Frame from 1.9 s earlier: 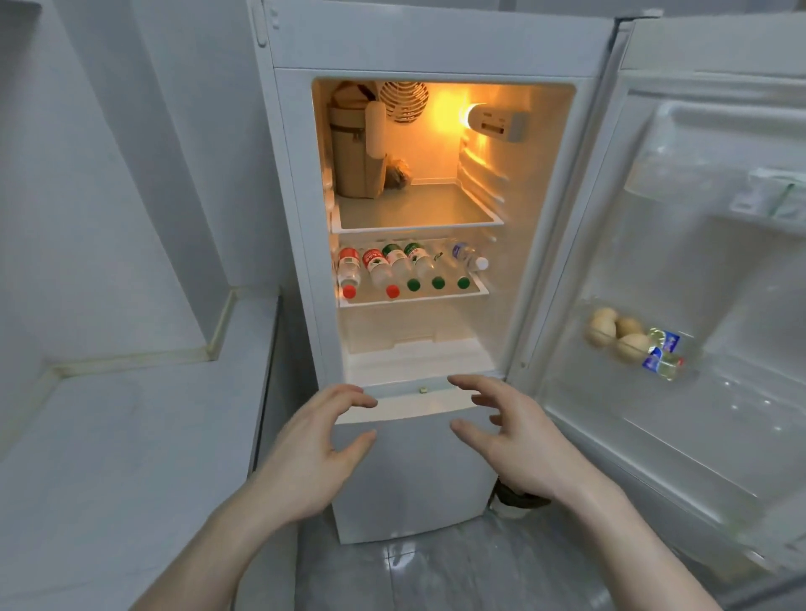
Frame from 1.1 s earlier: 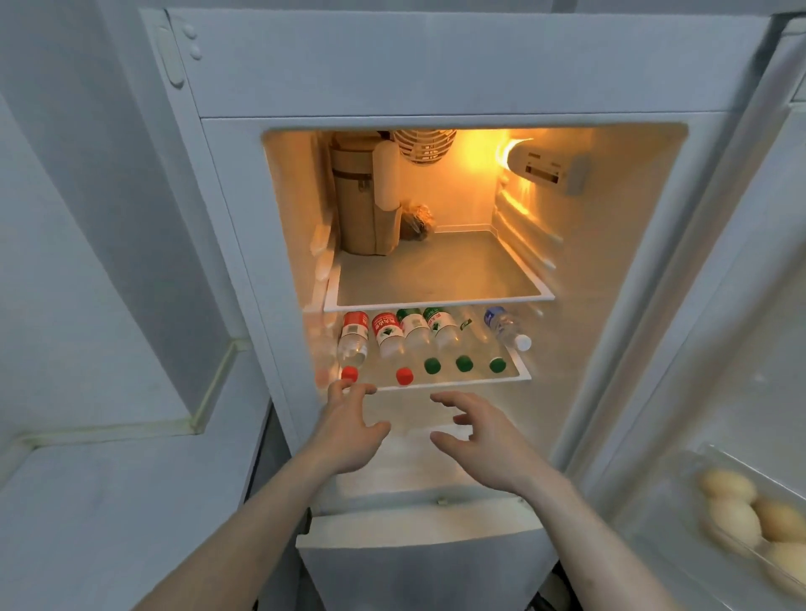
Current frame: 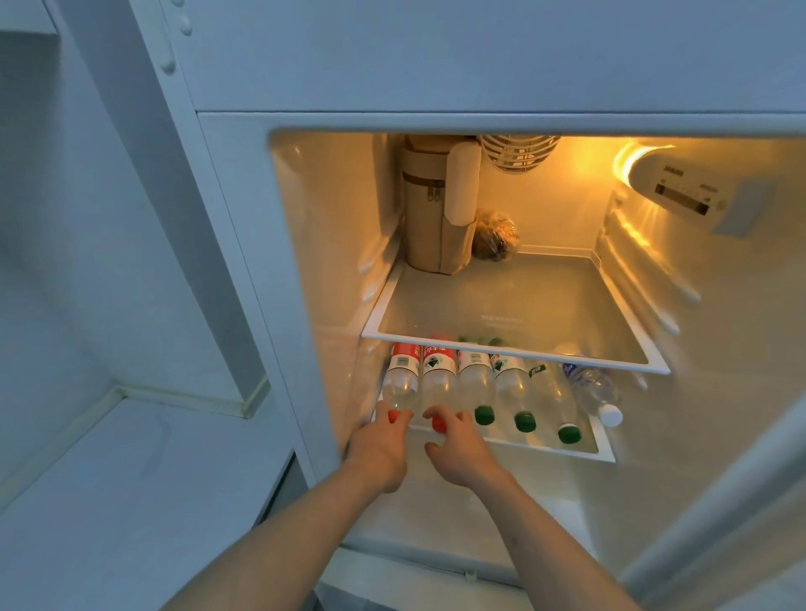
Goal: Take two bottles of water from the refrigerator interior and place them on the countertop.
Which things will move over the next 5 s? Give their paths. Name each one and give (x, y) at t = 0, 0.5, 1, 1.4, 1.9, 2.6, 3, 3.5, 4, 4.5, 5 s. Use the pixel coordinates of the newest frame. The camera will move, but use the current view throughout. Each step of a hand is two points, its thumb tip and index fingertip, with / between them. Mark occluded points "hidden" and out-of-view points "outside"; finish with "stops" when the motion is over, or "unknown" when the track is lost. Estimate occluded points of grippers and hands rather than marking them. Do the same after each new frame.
red-capped water bottle: (402, 378) (399, 407) (355, 494) outside outside hidden hidden hidden hidden hidden hidden
red-capped water bottle: (438, 382) (442, 397) (429, 435) outside outside hidden hidden hidden hidden hidden hidden
left hand: (389, 457)/(408, 408) (405, 464)/(413, 447) (337, 469)/(338, 463) outside outside unknown
right hand: (429, 442)/(425, 411) (435, 447)/(436, 433) (436, 444)/(435, 438) outside/(330, 608) outside unknown

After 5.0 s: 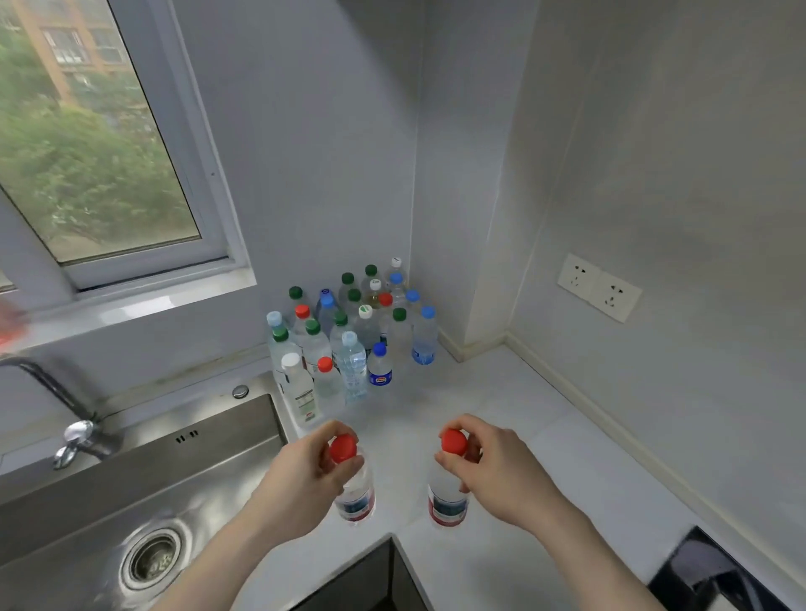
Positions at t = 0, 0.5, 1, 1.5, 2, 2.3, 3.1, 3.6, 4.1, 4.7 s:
red-capped water bottle: (353, 484) (322, 429) (319, 420) (321, 419) (319, 415) (317, 415) (308, 396) (308, 396) hidden hidden
red-capped water bottle: (448, 484) (408, 438) (390, 423) (369, 417) (352, 416) (352, 415) (347, 399) (347, 399) (347, 399) hidden
left hand: (359, 460)/(354, 449) (319, 398)/(315, 390) (316, 384)/(312, 378) (313, 378)/(308, 373) (309, 371)/(310, 364) (305, 369)/(308, 363) (322, 375)/(337, 361) (446, 457)/(469, 438) outside unknown
right hand: (437, 452)/(443, 444) (384, 394)/(390, 389) (364, 374)/(369, 369) (340, 366)/(346, 361) (328, 370)/(330, 365) (327, 368)/(328, 363) (382, 407)/(382, 374) (509, 515)/(528, 468) outside unknown

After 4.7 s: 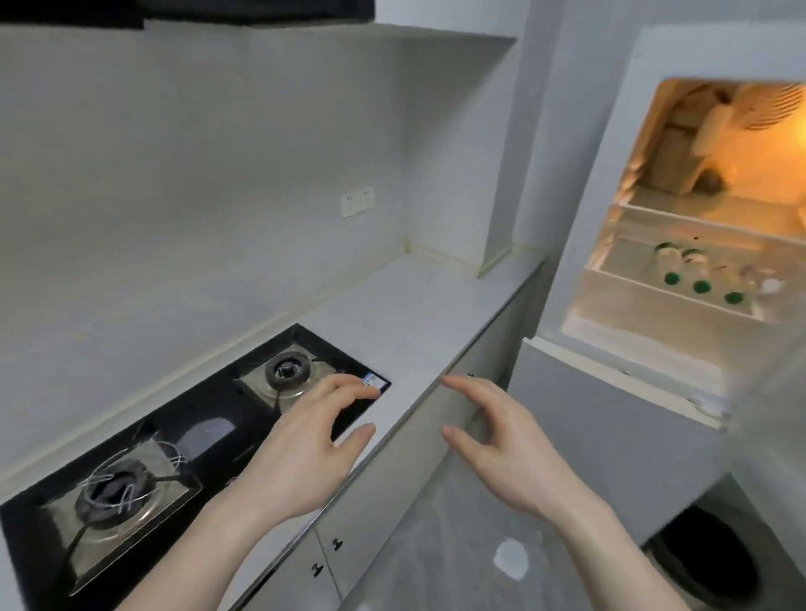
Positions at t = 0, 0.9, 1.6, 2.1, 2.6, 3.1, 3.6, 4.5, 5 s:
green-capped water bottle with white and green label: (667, 262) (667, 262) (667, 262) (667, 262) (667, 262) (667, 262) (652, 257) (615, 259) (579, 287)
green-capped water bottle with white and green label: (696, 268) (696, 268) (696, 268) (696, 268) (696, 268) (696, 268) (687, 267) (669, 262) (619, 279)
left hand: (373, 421)/(381, 388) (549, 308)/(562, 294) (658, 283)/(666, 272) (667, 277)/(671, 265) (664, 286)/(681, 272) (664, 285)/(677, 273) (644, 275)/(649, 266) (627, 239)/(625, 233) (584, 275)/(585, 266)
right hand: (444, 425)/(440, 376) (624, 327)/(636, 297) (718, 288)/(725, 264) (695, 280)/(708, 263) (685, 289)/(699, 276) (686, 295)/(685, 282) (670, 288)/(675, 281) (684, 236)/(685, 238) (622, 265)/(624, 264)

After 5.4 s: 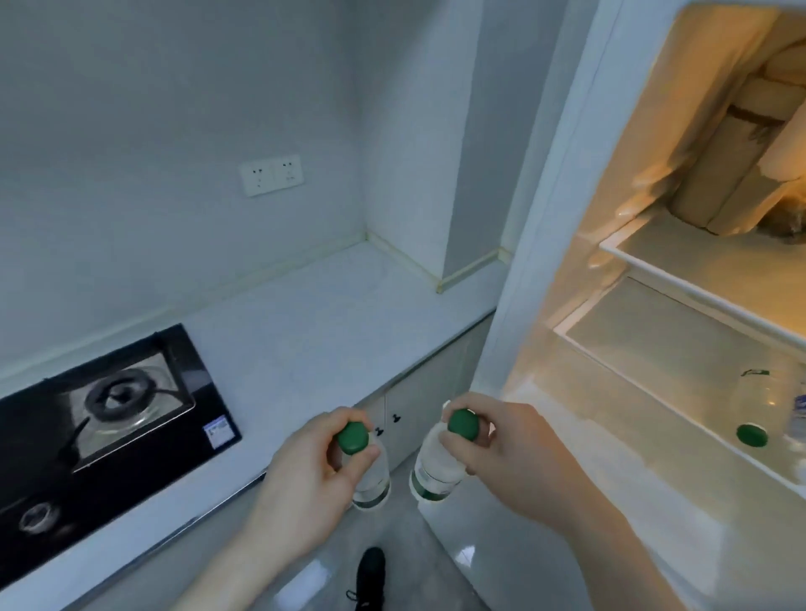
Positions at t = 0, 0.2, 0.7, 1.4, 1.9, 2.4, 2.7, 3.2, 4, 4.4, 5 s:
green-capped water bottle with white and green label: (368, 472) (290, 539) outside hidden hidden hidden hidden hidden hidden hidden hidden
green-capped water bottle with white and green label: (441, 460) (377, 510) outside outside hidden hidden hidden hidden hidden hidden hidden
left hand: (374, 450)/(369, 438) (296, 508)/(286, 496) outside unknown
right hand: (447, 433)/(450, 430) (376, 477)/(382, 468) (121, 601)/(127, 585) outside unknown

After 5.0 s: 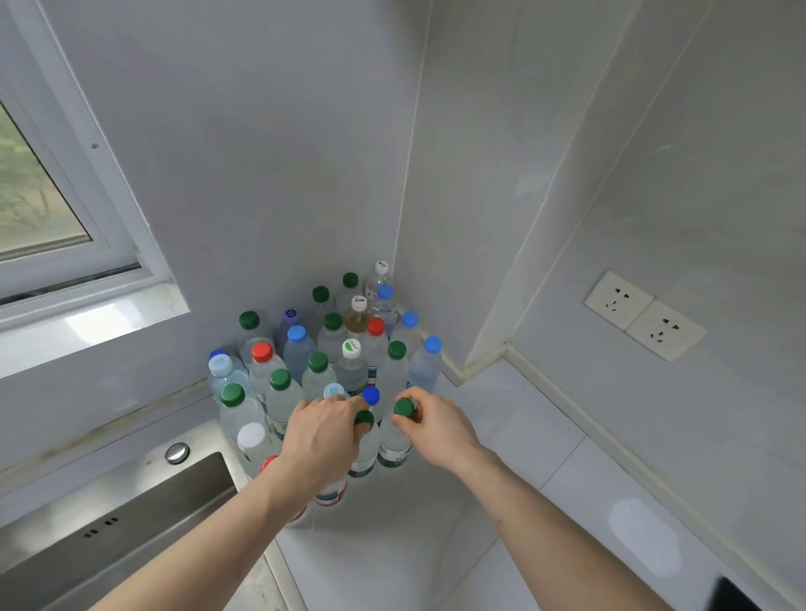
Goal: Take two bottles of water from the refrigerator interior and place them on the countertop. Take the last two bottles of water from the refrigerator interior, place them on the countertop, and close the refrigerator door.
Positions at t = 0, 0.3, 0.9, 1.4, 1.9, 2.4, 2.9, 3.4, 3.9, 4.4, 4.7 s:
green-capped water bottle with white and green label: (363, 447) (363, 447) (358, 430) stops
left hand: (368, 412)/(365, 405) (361, 415)/(365, 399) (343, 459)/(360, 422) (385, 485)/(409, 452) outside unknown
right hand: (392, 411)/(400, 407) (393, 410)/(398, 405) (401, 436)/(420, 389) (450, 513)/(460, 460) outside unknown

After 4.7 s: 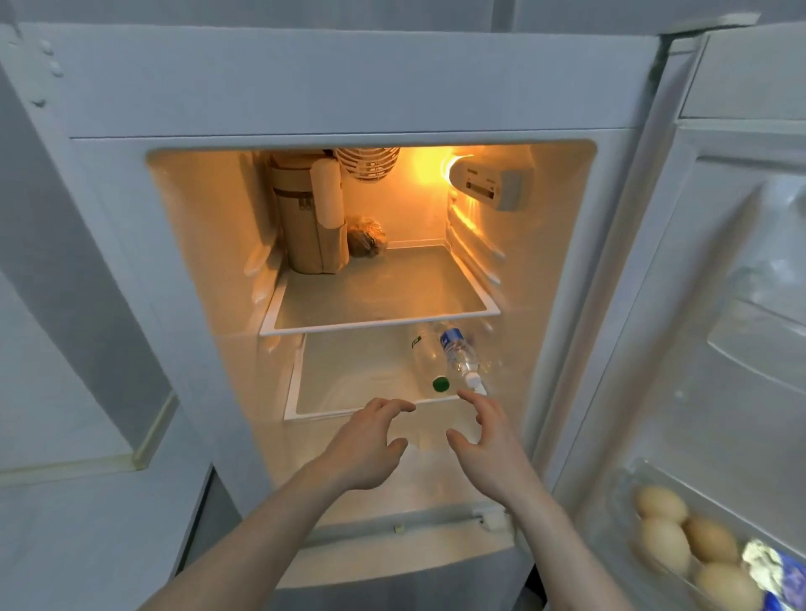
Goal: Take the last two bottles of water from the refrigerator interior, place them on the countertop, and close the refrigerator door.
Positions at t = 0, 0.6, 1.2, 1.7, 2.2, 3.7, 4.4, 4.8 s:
clear green-capped water bottle: (429, 359) (429, 359) (402, 367) (374, 378) (276, 519) hidden hidden hidden
white-capped water bottle with blue label: (461, 357) (461, 357) (454, 356) (441, 365) (406, 379) hidden hidden hidden
left hand: (408, 435)/(415, 402) (438, 401)/(449, 367) (400, 409)/(404, 389) (361, 381)/(361, 372) (269, 481)/(263, 482) unknown
right hand: (450, 427)/(458, 387) (458, 402)/(467, 370) (441, 397)/(444, 378) (419, 402)/(422, 384) (398, 406)/(396, 392) unknown

